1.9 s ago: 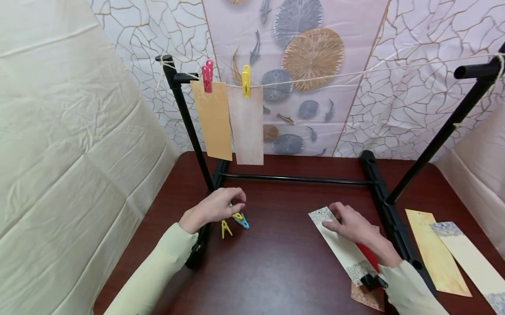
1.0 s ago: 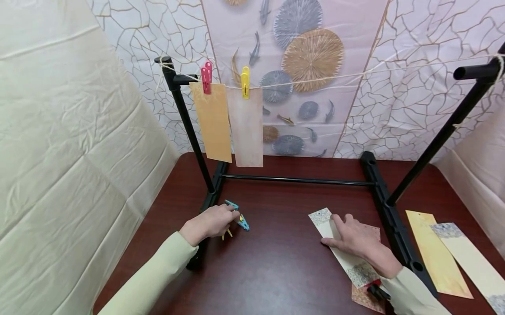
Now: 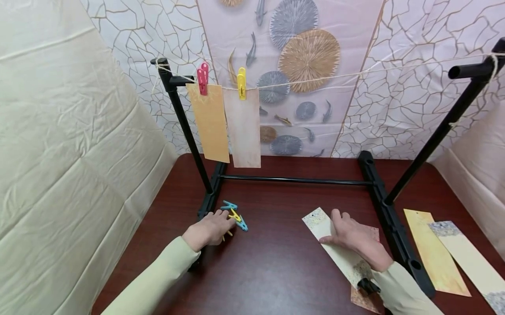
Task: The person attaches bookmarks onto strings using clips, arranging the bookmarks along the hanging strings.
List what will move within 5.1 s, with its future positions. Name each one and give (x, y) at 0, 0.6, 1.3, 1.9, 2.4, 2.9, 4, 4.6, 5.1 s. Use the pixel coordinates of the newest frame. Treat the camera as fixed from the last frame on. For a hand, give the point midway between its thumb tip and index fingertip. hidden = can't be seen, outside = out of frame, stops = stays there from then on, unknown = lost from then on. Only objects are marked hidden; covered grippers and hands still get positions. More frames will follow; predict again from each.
cream bookmark with gray patterned ends: (338, 249) (337, 246) (335, 237) (338, 221) (339, 209) (333, 199) (313, 170) (299, 157) (290, 146)
yellow clothespin: (227, 233) (233, 223) (241, 210) (250, 197) (254, 184) (261, 167) (268, 110) (271, 76) (279, 71)
left hand: (232, 232) (241, 230) (249, 213) (259, 198) (263, 186) (270, 166) (277, 107) (278, 70) (287, 65)
right hand: (332, 231) (331, 226) (328, 220) (333, 203) (337, 191) (332, 181) (317, 154) (309, 146) (304, 136)

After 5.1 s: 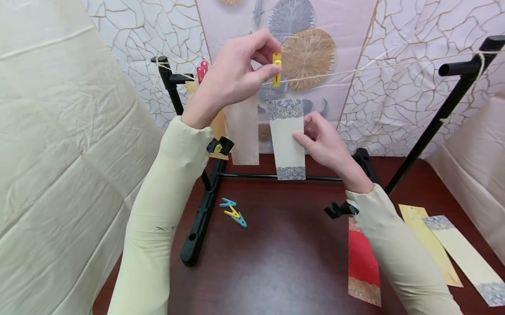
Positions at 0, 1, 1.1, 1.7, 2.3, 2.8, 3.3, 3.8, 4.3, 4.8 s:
cream bookmark with gray patterned ends: (288, 141) (278, 128) stops
yellow clothespin: (277, 69) (276, 74) (275, 74) (278, 82) stops
left hand: (284, 63) (283, 67) (281, 65) (284, 74) (285, 77) (280, 79) (268, 90) (254, 113) (244, 134) (245, 157)
right hand: (301, 133) (292, 120) (291, 121) (291, 118) (289, 121) (291, 128) (307, 146) (323, 162) (339, 182) (349, 202)

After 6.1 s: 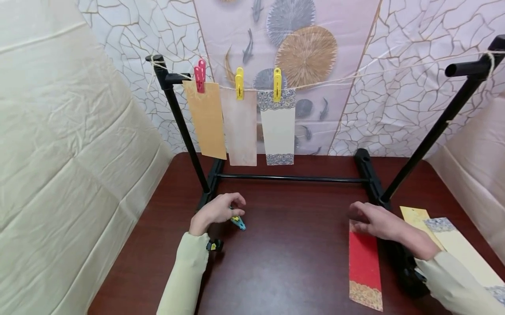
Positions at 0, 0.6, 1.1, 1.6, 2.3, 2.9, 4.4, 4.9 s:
red bookmark with gold ends: (364, 262) (364, 263) (362, 265) (358, 266) (357, 262) (360, 249) (343, 219) (336, 207)
light blue clothespin: (240, 224) (240, 224) (241, 224) (249, 211) (254, 205) (256, 202) (277, 183) (279, 172)
left hand: (249, 209) (245, 219) (247, 222) (254, 212) (260, 203) (260, 200) (275, 185) (276, 175)
right hand: (354, 218) (357, 227) (359, 232) (360, 232) (360, 226) (357, 210) (349, 195) (347, 184)

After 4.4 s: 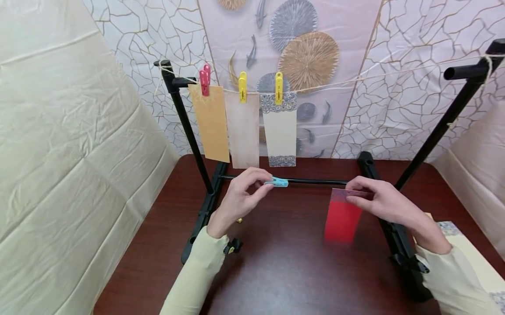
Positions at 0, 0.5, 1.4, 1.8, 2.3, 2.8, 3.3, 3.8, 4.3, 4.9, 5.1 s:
red bookmark with gold ends: (343, 219) (336, 206) (332, 193) (328, 187) (328, 171) (327, 154) (321, 151) (315, 145) (310, 139) (309, 133) (310, 133)
light blue clothespin: (278, 182) (279, 169) (297, 129) (311, 101) (320, 87) (322, 73) (324, 72) (321, 79) (317, 84) stops
left hand: (277, 185) (278, 175) (299, 130) (314, 102) (322, 86) (326, 76) (329, 71) (327, 74) (325, 75) (324, 70) (324, 71)
right hand: (351, 197) (348, 186) (344, 171) (345, 163) (339, 143) (338, 119) (331, 114) (325, 110) (326, 105) stops

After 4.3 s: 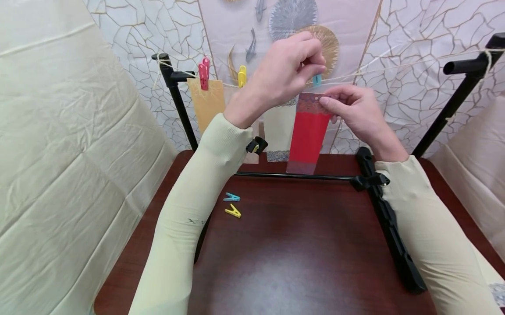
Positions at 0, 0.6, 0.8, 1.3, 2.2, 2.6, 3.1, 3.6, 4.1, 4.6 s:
light blue clothespin: (317, 79) (317, 77) (317, 77) (317, 88) (315, 90) (317, 86) stops
left hand: (326, 70) (324, 64) (324, 66) (325, 77) (325, 78) (321, 81) (304, 96) (288, 125) (272, 151) (259, 171)
right hand: (325, 100) (325, 98) (325, 97) (325, 95) (329, 99) (338, 110) (350, 134) (368, 154) (380, 172) (402, 186)

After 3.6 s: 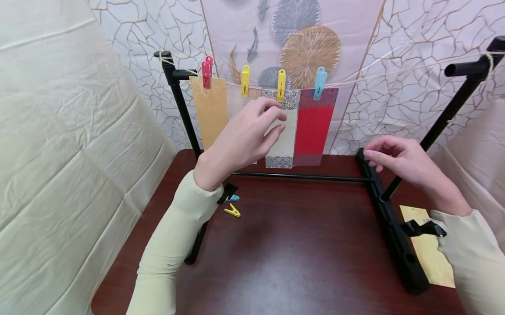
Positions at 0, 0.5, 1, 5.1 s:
yellow clothespin: (233, 211) (233, 211) (233, 211) (245, 193)
left hand: (290, 125) (274, 151) (260, 170) (247, 196)
right hand: (369, 154) (381, 173) (403, 187) unknown

